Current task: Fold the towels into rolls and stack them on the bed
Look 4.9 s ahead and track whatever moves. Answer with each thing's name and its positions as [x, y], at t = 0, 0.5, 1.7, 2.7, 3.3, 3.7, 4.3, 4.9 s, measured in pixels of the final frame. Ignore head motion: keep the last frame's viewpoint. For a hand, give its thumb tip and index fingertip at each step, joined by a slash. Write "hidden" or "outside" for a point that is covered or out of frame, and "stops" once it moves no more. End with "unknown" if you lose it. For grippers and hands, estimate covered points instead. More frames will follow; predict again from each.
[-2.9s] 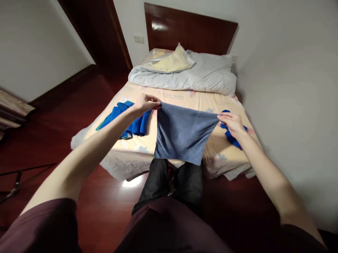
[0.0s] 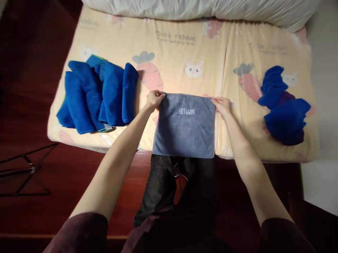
left hand: [164, 96]/[163, 96] [166, 88]/[162, 90] [177, 102]/[171, 92] [169, 140]/[165, 128] [153, 176]/[152, 168] [158, 151]/[155, 145] [155, 154]/[150, 155] [159, 162]/[157, 150]
right hand: [209, 98]/[213, 99] [213, 91]/[214, 94] [197, 107]/[200, 97] [200, 138]/[203, 126] [214, 174]/[215, 165] [213, 158]/[216, 150] [211, 162]/[212, 162] [203, 164]/[206, 156]

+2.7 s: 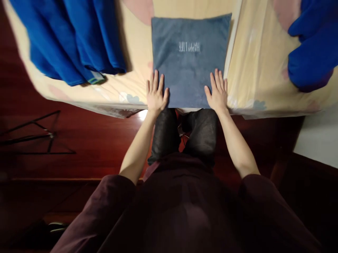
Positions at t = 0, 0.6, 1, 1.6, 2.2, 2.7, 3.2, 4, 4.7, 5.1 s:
gray-blue towel with white lettering: [189, 63] [189, 63] [189, 63] [189, 80] [188, 80] [189, 74] stops
left hand: [170, 90]/[164, 76] [158, 130]/[156, 125] [160, 104]/[156, 100] [157, 106]/[152, 110] [162, 115]/[158, 104] [157, 101]/[157, 99] [157, 93]/[154, 98] [157, 91]/[157, 95] [156, 91]/[155, 92] [167, 103]/[169, 93]
right hand: [205, 87]/[209, 73] [217, 126]/[219, 119] [218, 109]/[221, 103] [216, 113]/[216, 115] [207, 117]/[211, 109] [214, 108]/[215, 107] [216, 97]/[217, 104] [216, 93]/[217, 102] [216, 94]/[216, 101] [211, 104]/[211, 92]

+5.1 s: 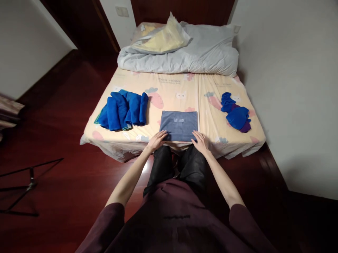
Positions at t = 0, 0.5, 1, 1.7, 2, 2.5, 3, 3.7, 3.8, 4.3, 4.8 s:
left hand: [166, 141]/[168, 135] [162, 141]/[167, 135] [161, 134]/[161, 134] [159, 132]/[157, 133] [159, 132]/[156, 133] [160, 133]/[156, 133] [160, 133]/[159, 134] [162, 139]/[162, 132] [161, 138]/[161, 132] [161, 134]/[160, 131] [160, 132]/[158, 132]
right hand: [193, 139]/[192, 133] [194, 141]/[190, 136] [197, 139]/[193, 134] [195, 133]/[198, 137] [195, 133]/[197, 136] [194, 134]/[197, 135] [195, 135]/[195, 134] [194, 140]/[194, 131] [196, 139]/[195, 131] [197, 138]/[194, 131] [196, 134]/[196, 133]

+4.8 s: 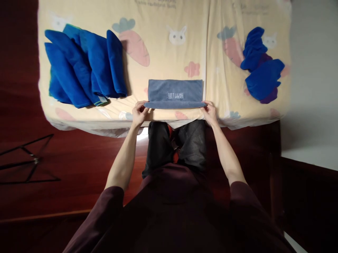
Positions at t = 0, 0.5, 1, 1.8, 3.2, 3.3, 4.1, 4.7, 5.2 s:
gray-blue towel with white lettering: [175, 96] [175, 99] [176, 102] stops
left hand: [150, 106]/[148, 105] [147, 104]/[146, 110] [144, 104]/[144, 108] [151, 113]/[149, 113] [160, 115]/[160, 99] [159, 114]/[159, 98] [153, 102]/[150, 96] [156, 105]/[151, 94] [155, 109]/[148, 96]
right hand: [200, 107]/[200, 106] [200, 105]/[205, 106] [201, 106]/[206, 107] [198, 110]/[205, 107] [196, 114]/[191, 104] [197, 113]/[192, 102] [201, 101]/[202, 97] [199, 98]/[201, 94] [199, 99]/[202, 93]

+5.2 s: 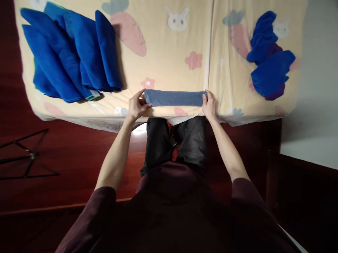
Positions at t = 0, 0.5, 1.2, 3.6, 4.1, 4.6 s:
gray-blue towel with white lettering: [176, 98] [176, 97] [175, 95] [22, 31] [60, 43] [66, 44]
left hand: [153, 105]/[145, 90] [175, 95]/[174, 84] [171, 114]/[170, 112] [111, 62]/[99, 45] [111, 61]/[101, 46] [105, 65]/[64, 10]
right hand: [200, 94]/[203, 87] [177, 95]/[176, 85] [190, 98]/[188, 90] unknown

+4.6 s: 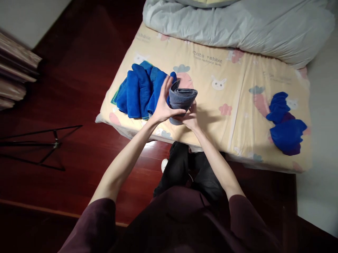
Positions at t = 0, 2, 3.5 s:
bright blue towel: [287, 136] [289, 134] [239, 150]
purple towel: [296, 150] [313, 153] [282, 159]
right hand: [172, 116]/[182, 98] [279, 148]/[282, 145] [227, 153]/[245, 144]

